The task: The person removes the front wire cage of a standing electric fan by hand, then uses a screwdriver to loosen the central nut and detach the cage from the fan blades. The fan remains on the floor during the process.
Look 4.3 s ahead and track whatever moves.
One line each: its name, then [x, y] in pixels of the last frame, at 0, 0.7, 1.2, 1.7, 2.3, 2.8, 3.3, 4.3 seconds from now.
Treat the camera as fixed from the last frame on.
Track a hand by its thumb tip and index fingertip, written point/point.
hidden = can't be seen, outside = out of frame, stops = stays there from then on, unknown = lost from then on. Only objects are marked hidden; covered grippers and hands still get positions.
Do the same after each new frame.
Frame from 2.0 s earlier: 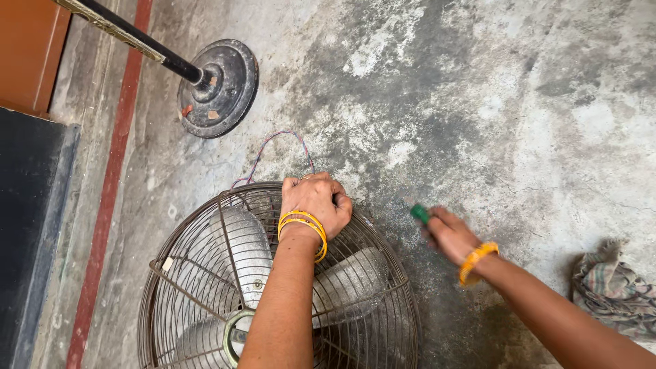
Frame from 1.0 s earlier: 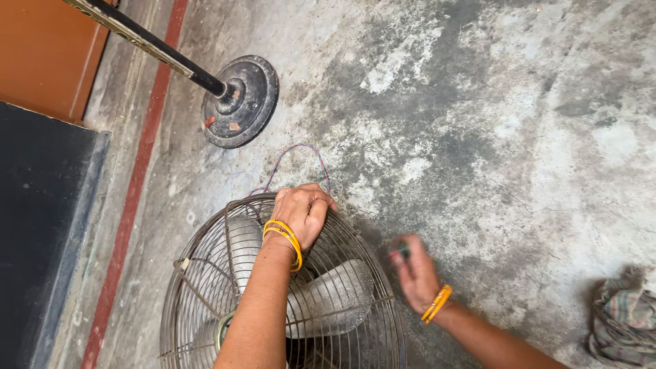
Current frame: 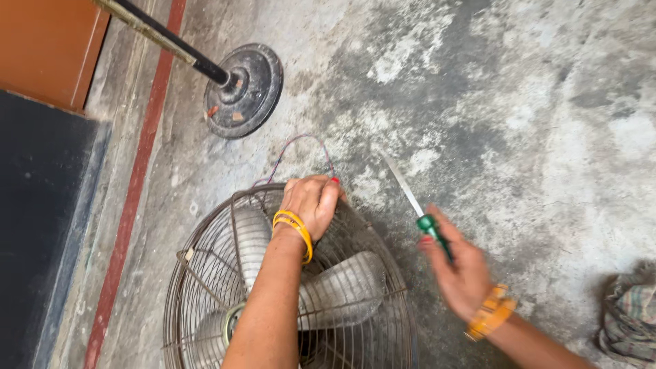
green-handled screwdriver: [419, 212] [481, 271] [432, 287] [441, 274] [451, 236] [411, 189] [424, 166] [448, 149]
right hand: [429, 247]/[430, 212] [469, 307]/[469, 268] [453, 307]/[441, 275] [448, 297]/[434, 260] [461, 276]/[457, 237] [391, 194]/[397, 177] [388, 192]/[384, 175] [399, 162]/[401, 149]

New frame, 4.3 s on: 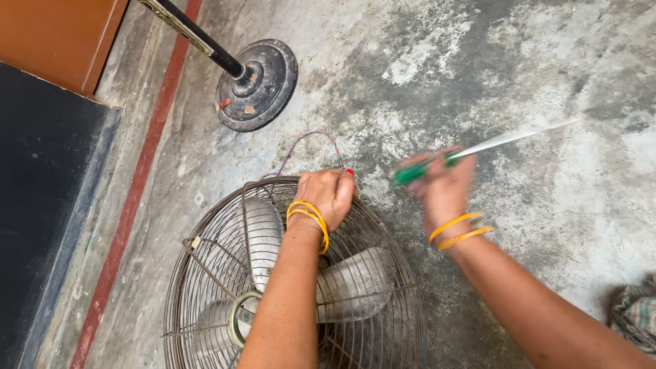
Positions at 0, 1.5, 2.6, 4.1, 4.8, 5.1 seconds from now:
green-handled screwdriver: [466, 153] [427, 173] [444, 315] [468, 329] outside outside
metal fan with wire cage: [287, 302] [282, 303] [268, 327] [268, 327] [261, 337] [259, 351]
left hand: [346, 177]/[347, 196] [347, 176]/[345, 195] outside outside outside outside
right hand: [416, 163]/[418, 151] [409, 190]/[410, 171] [427, 331]/[424, 325] [441, 343]/[443, 333] outside outside

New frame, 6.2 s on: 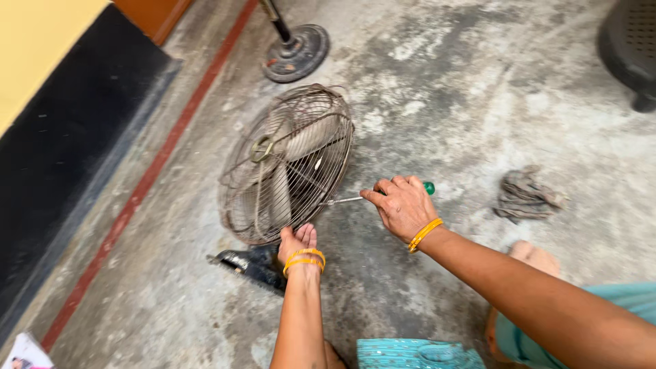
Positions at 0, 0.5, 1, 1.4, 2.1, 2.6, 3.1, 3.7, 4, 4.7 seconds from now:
green-handled screwdriver: [374, 197] [338, 157] [311, 148] [315, 149] [314, 152] [315, 152] [318, 153] [315, 146] [317, 139] [317, 141]
metal fan with wire cage: [289, 167] [287, 162] [270, 156] [265, 153] stops
left hand: [287, 228]/[296, 227] [274, 207]/[285, 208] [275, 205]/[261, 197] [271, 207]/[254, 191] [270, 208]/[253, 192] [268, 208]/[252, 192] [269, 208]/[253, 192] [279, 206]/[256, 185] [330, 170]/[293, 136] [318, 152]/[313, 159]
right hand: [379, 202]/[365, 193] [344, 168]/[328, 163] [320, 148]/[304, 153] [325, 148]/[308, 155] [320, 148]/[309, 157] [325, 150]/[311, 158] [325, 150]/[314, 158] [324, 149]/[307, 156] [319, 154]/[307, 146] [309, 112]/[330, 115]

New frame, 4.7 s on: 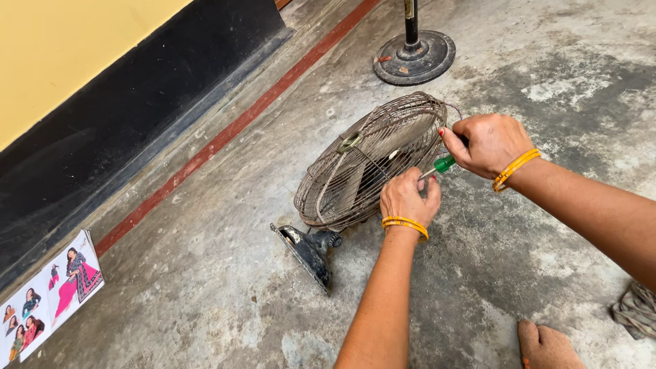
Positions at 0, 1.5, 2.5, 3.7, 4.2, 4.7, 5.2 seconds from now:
green-handled screwdriver: [435, 169] hidden [426, 175] [408, 186] [420, 183] [400, 186] [353, 199]
left hand: [429, 180]/[420, 186] [364, 232]/[318, 196] [366, 232]/[317, 195] [363, 230]/[315, 194] [347, 217]/[322, 193] [344, 215]/[317, 194] [346, 215]/[320, 216]
right hand: [441, 136]/[461, 146] [370, 177]/[379, 181] [438, 134]/[456, 150] [400, 161]/[443, 179] [423, 154]/[464, 171] [397, 162]/[446, 177] [372, 217]/[373, 188]

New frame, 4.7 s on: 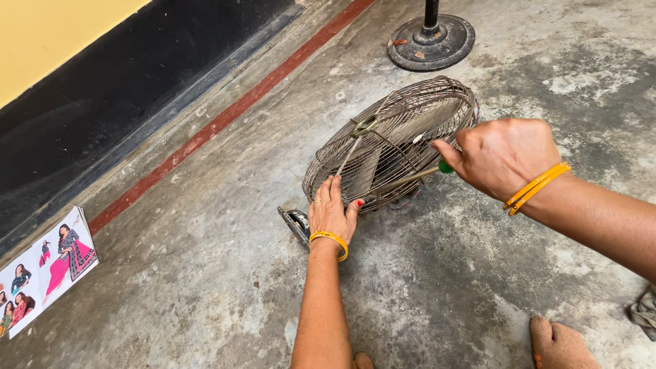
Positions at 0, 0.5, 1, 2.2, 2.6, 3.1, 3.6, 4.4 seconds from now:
green-handled screwdriver: [436, 169] [378, 181] [375, 184] [406, 218] [414, 218] [418, 228] [424, 220] [431, 222]
metal fan with wire cage: [387, 147] [391, 146] [392, 145] [405, 142] [413, 139] [397, 142] [399, 144] [404, 143]
left hand: [363, 199]/[335, 175] [366, 198]/[337, 197] [387, 210]/[370, 203] [384, 180]/[385, 158] [378, 210]/[384, 160] [372, 220]/[391, 166] [375, 195]/[386, 178] [379, 201]/[383, 189]
right hand: [436, 144]/[487, 163] [398, 202]/[400, 172] [393, 194]/[397, 175] [379, 223]/[405, 228] [389, 191]/[403, 210] [382, 198]/[400, 213] [379, 206]/[403, 211] [387, 204]/[401, 214]

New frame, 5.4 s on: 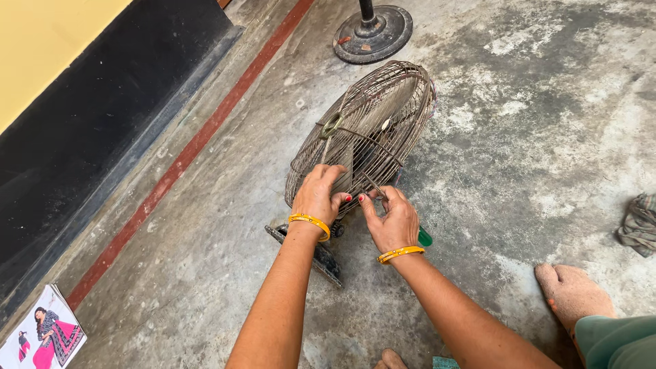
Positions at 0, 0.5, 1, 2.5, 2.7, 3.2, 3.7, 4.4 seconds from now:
green-handled screwdriver: [398, 210] [403, 208] hidden [381, 215] [381, 206] [381, 178] [374, 182] hidden
metal fan with wire cage: [359, 141] [359, 141] [358, 147] [351, 142] [352, 144] [350, 144] [353, 142] [346, 141]
left hand: [347, 197]/[343, 170] [358, 215]/[348, 176] [355, 207]/[346, 178] [350, 206]/[333, 181] [351, 206]/[333, 182] [349, 205]/[334, 181] [349, 204]/[336, 181] [338, 208]/[327, 182]
right hand: [361, 199]/[374, 200] [363, 198]/[393, 193] [399, 238]/[406, 247] [387, 228]/[388, 225] [375, 230]/[380, 223] [357, 203]/[373, 174] [357, 195]/[372, 175] [384, 262]/[380, 257]

